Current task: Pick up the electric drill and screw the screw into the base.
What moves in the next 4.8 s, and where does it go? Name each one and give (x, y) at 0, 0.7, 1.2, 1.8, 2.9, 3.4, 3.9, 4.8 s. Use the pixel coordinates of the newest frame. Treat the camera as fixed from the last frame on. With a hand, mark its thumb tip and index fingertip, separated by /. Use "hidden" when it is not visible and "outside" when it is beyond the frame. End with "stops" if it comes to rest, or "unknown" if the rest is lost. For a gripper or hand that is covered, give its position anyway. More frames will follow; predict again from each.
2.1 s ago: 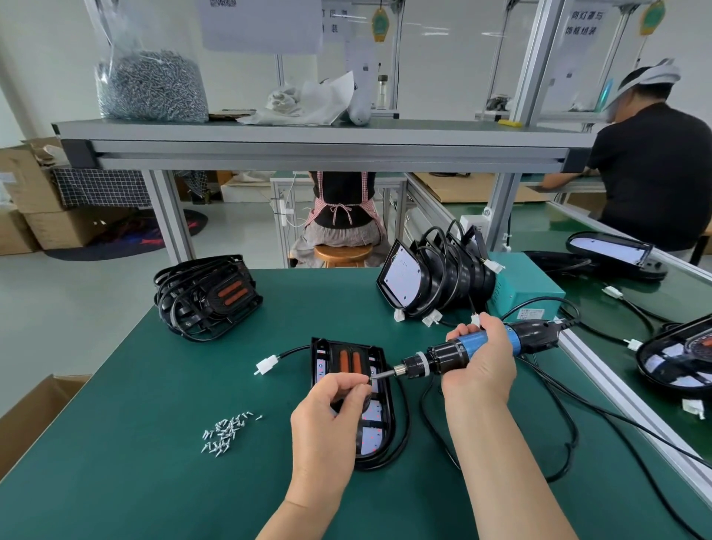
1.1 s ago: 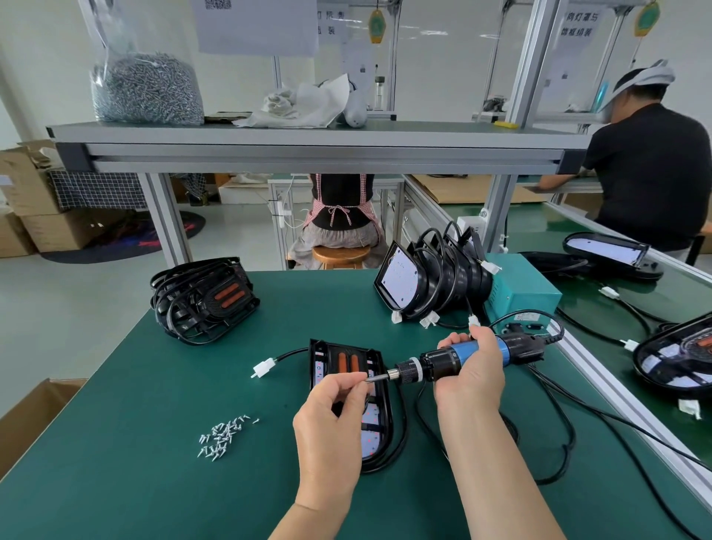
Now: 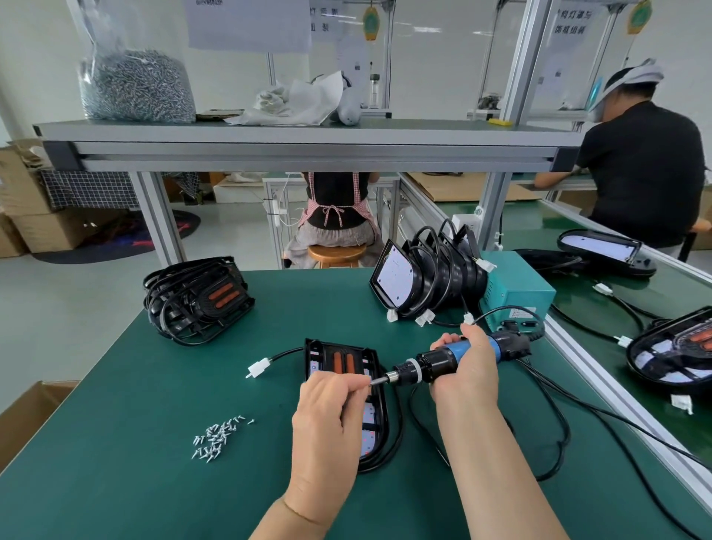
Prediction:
blue and black electric screwdriver: (458, 355) (467, 339) (445, 265) (427, 283) (475, 328) (475, 344) (474, 345) (481, 346)
black lamp base with orange strips: (346, 401) (346, 401) (344, 396) (344, 396) (347, 396) (360, 357) (334, 368) (331, 388)
small silver screw: (368, 384) (367, 376) (374, 346) (366, 358) hidden hidden hidden hidden
left hand: (358, 383)/(373, 387) (331, 372)/(294, 342) (348, 380)/(324, 374) (345, 379)/(323, 369) (356, 389)/(323, 368) (359, 353)/(396, 302) (337, 349)/(309, 317) (415, 375)/(409, 364)
right hand: (452, 322)/(456, 331) (464, 309)/(472, 315) (426, 252)/(441, 255) (412, 269)/(424, 272) (471, 299)/(475, 306) (471, 316)/(476, 321) (472, 316)/(475, 322) (480, 316)/(481, 318)

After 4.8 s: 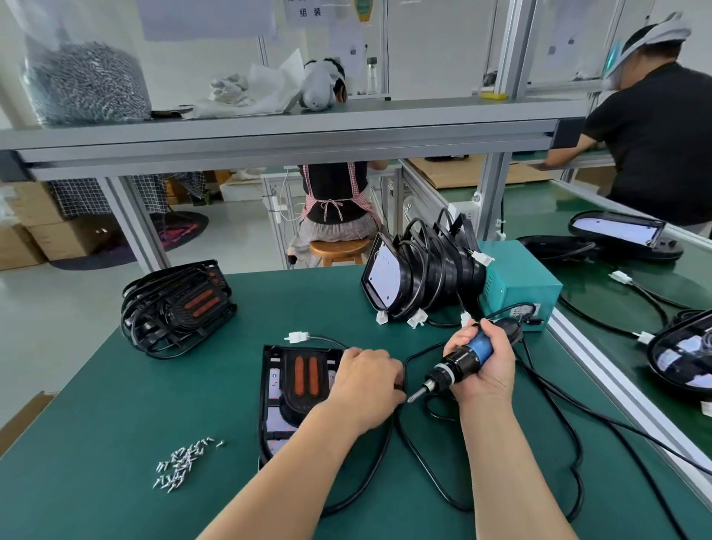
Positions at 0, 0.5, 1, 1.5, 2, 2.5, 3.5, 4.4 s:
blue and black electric screwdriver: (476, 352) (475, 350) (480, 342) (475, 337) (474, 342) (470, 353) (470, 367) (402, 313)
small silver screw: hidden (389, 399) (375, 397) (356, 394) (350, 403) (345, 411) (346, 405) (335, 421)
left hand: (403, 386)/(397, 372) (383, 391)/(385, 387) (378, 386)/(376, 384) (352, 398)/(355, 393) (345, 410)/(346, 403) (340, 416)/(341, 411) (318, 415)/(304, 362) (302, 403)/(278, 393)
right hand: (475, 317)/(474, 320) (471, 317)/(468, 320) (478, 308)/(485, 317) (470, 297)/(479, 305) (471, 302)/(481, 310) (468, 313)/(478, 321) (466, 329)/(478, 335) (373, 305)/(390, 304)

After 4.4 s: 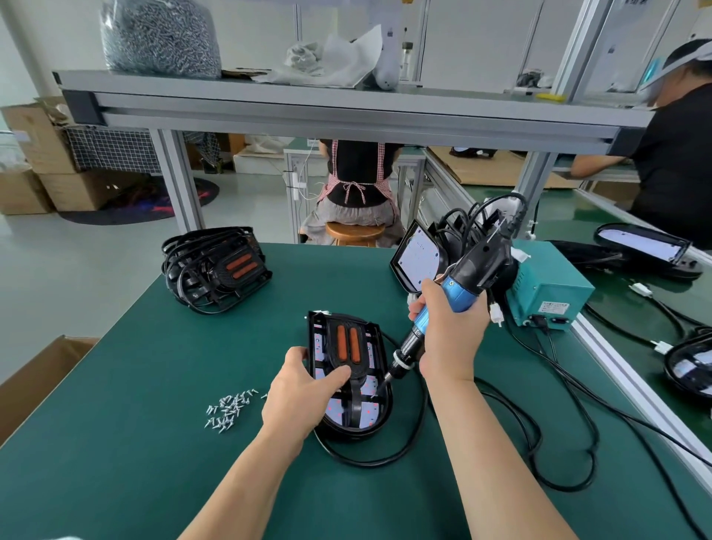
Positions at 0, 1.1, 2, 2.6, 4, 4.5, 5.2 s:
blue and black electric screwdriver: (454, 294) (459, 301) (464, 303) (443, 296) (437, 295) (466, 287) (483, 322)
left hand: (349, 366)/(320, 357) (348, 367)/(319, 356) (348, 366)/(318, 353) (349, 365)/(315, 352) (348, 365)/(317, 354) (351, 361)/(321, 354) (266, 378)/(266, 382)
right hand: (427, 284)/(441, 285) (433, 288)/(447, 290) (436, 292)/(450, 293) (406, 293)/(422, 285) (400, 294)/(415, 296) (427, 278)/(444, 273) (464, 296)/(482, 295)

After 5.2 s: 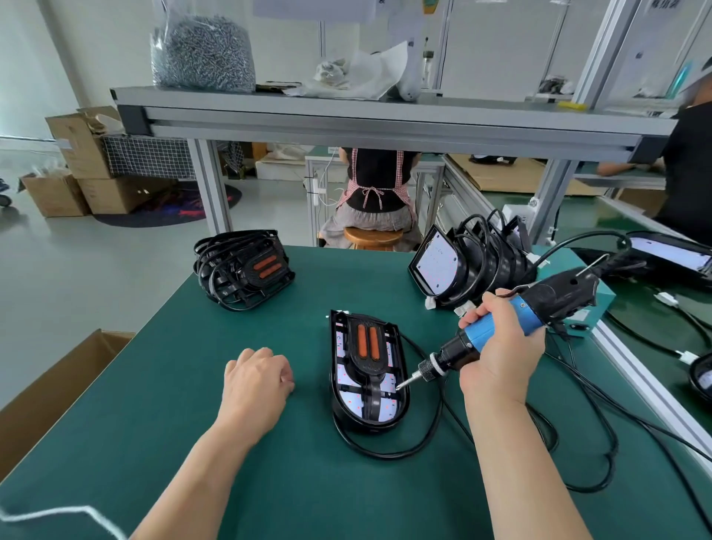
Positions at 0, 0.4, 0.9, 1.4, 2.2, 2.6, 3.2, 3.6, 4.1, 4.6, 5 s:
blue and black electric screwdriver: (501, 323) (500, 316) (507, 318) (504, 334) (501, 261) (464, 249) (454, 252) (440, 252) (453, 254) (458, 251) (452, 258)
small silver screw: hidden (370, 371) (377, 371) (382, 372) (403, 330) (390, 329) stops
left hand: (290, 372)/(290, 376) (362, 377)/(368, 368) (373, 378)/(379, 361) (374, 371)/(387, 342) (371, 349)/(345, 348) (369, 353)/(349, 347) (369, 353)/(349, 345) (370, 351)/(348, 331) stops
right hand: (482, 297)/(500, 297) (485, 284)/(497, 287) (493, 283)/(506, 286) (495, 300)/(507, 308) (481, 245)/(500, 247) (441, 242)/(456, 242) (432, 245)/(445, 245) (417, 245)/(430, 245) (431, 247)/(445, 249) (434, 245)/(447, 247) (431, 251)/(443, 251)

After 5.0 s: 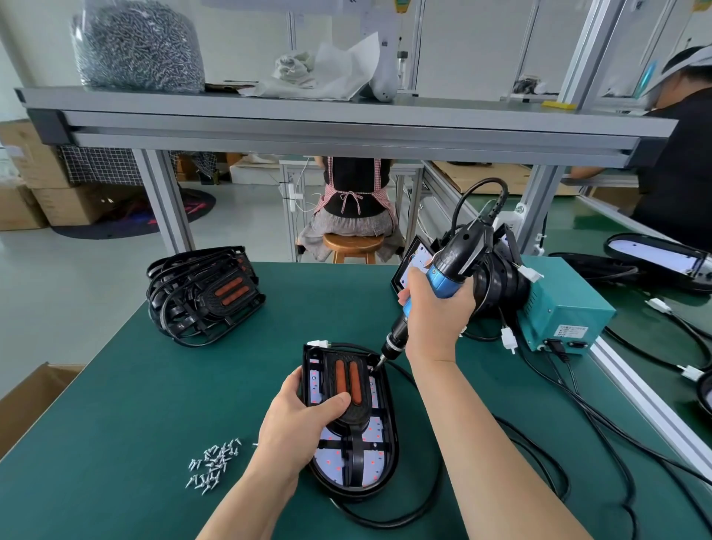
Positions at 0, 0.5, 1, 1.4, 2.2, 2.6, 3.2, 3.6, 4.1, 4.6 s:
blue and black electric screwdriver: (441, 281) (443, 279) (448, 280) (453, 278) (444, 279) (456, 280) (426, 270) (440, 271) (432, 269) (431, 269)
right hand: (416, 273)/(430, 273) (418, 271)/(434, 275) (423, 272)/(441, 275) (425, 269)/(443, 271) (414, 272)/(426, 275) (434, 264)/(451, 267) (396, 272)/(408, 263) (413, 269)/(426, 264) (407, 267)/(420, 264) (405, 269)/(418, 267)

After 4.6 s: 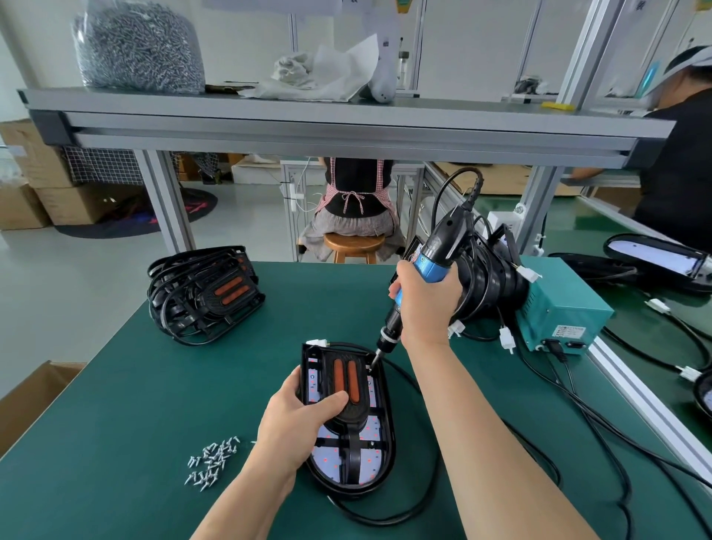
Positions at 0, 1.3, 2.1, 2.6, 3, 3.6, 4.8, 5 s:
blue and black electric screwdriver: (428, 269) (525, 315) (532, 456) (535, 457) (537, 457) (527, 461) (544, 442) (549, 439)
black lamp base with orange strips: (346, 414) (350, 418) (374, 459) stops
left hand: (346, 398)/(337, 375) (354, 401)/(340, 378) (233, 426)/(248, 415) (253, 422)/(255, 432) (248, 433)/(257, 435) (269, 434)/(284, 429) (364, 534)/(368, 516) (371, 514)/(375, 514)
right hand: (402, 270)/(415, 268) (504, 286)/(522, 285) (538, 401)/(528, 412) (539, 404)/(533, 419) (544, 401)/(541, 420) (530, 403)/(532, 423) (538, 380)/(548, 397) (542, 377)/(550, 396)

